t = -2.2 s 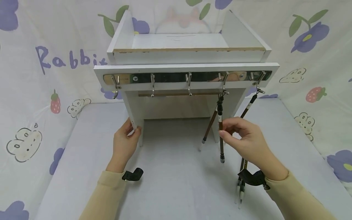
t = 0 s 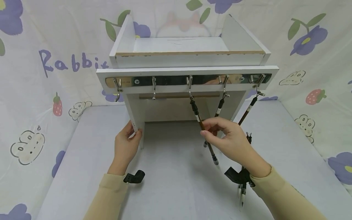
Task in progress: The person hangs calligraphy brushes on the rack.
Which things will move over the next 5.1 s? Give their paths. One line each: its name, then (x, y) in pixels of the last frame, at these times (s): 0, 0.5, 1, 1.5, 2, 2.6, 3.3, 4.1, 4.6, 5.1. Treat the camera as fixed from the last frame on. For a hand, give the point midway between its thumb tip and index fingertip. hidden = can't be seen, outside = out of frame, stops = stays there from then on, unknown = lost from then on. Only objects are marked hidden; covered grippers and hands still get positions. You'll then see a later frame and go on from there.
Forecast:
brown calligraphy brush: (204, 132) (203, 133) (203, 133) (203, 134) (202, 135) (202, 135) (199, 133) (193, 131) (182, 126) (182, 126)
right hand: (203, 129) (202, 130) (202, 130) (202, 130) (202, 130) (202, 130) (199, 128) (195, 128) (197, 129) (213, 133)

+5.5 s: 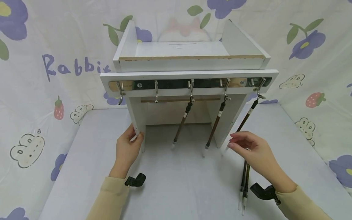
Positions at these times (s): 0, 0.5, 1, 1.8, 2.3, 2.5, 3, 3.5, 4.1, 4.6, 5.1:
dark brown calligraphy brush: (247, 174) (247, 174) (247, 174) (247, 172) (247, 172) (247, 172) (251, 172) (254, 171) (258, 158) (264, 146) (268, 138)
right hand: (228, 139) (243, 142) (246, 145) (245, 150) (245, 150) (245, 150) (246, 150) (248, 149) (254, 136) (264, 127) (267, 124)

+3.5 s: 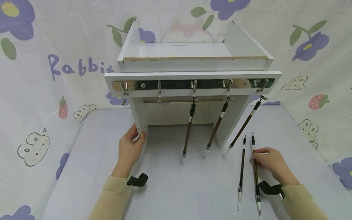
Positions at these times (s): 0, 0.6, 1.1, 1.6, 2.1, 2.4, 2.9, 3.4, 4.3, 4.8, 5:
dark brown calligraphy brush: (256, 172) (260, 159) (266, 147) (271, 139) (260, 138) (248, 139) (229, 141) (220, 141) (194, 142) (178, 141) (177, 140)
right hand: (250, 150) (256, 137) (266, 129) (270, 125) (259, 127) (248, 129) (228, 132) (218, 132) (193, 133) (178, 132) (176, 131)

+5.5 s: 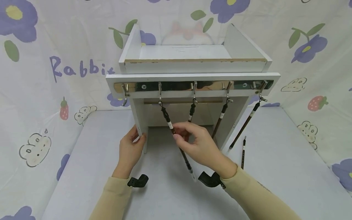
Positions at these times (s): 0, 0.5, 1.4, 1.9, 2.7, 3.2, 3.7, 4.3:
dark brown calligraphy brush: (177, 140) (173, 137) (161, 131) stops
slim black calligraphy brush: (243, 164) (243, 164) (243, 164) (243, 164) (243, 164) (243, 164) (243, 164) (240, 173)
right hand: (176, 131) (174, 130) (172, 129) (182, 134) (224, 146) (237, 148) (240, 150) (240, 153)

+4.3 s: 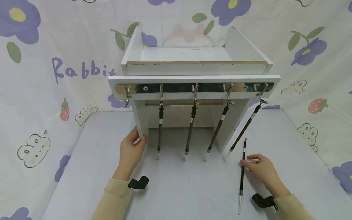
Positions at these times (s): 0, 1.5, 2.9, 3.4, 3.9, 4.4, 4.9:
slim black calligraphy brush: (242, 174) (247, 175) (252, 173) (258, 161) (266, 150) (269, 144) (264, 146)
right hand: (241, 155) (243, 156) (246, 154) (253, 145) (261, 138) (263, 134) (254, 137)

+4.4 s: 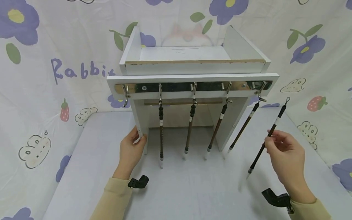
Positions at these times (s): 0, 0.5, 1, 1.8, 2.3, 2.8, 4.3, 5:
slim black calligraphy brush: (266, 141) (258, 142) (241, 142) (198, 141) (174, 141) (159, 135) (153, 137) (155, 137)
right hand: (262, 133) (253, 136) (238, 138) (198, 140) (177, 139) (165, 136) (155, 132) (157, 133)

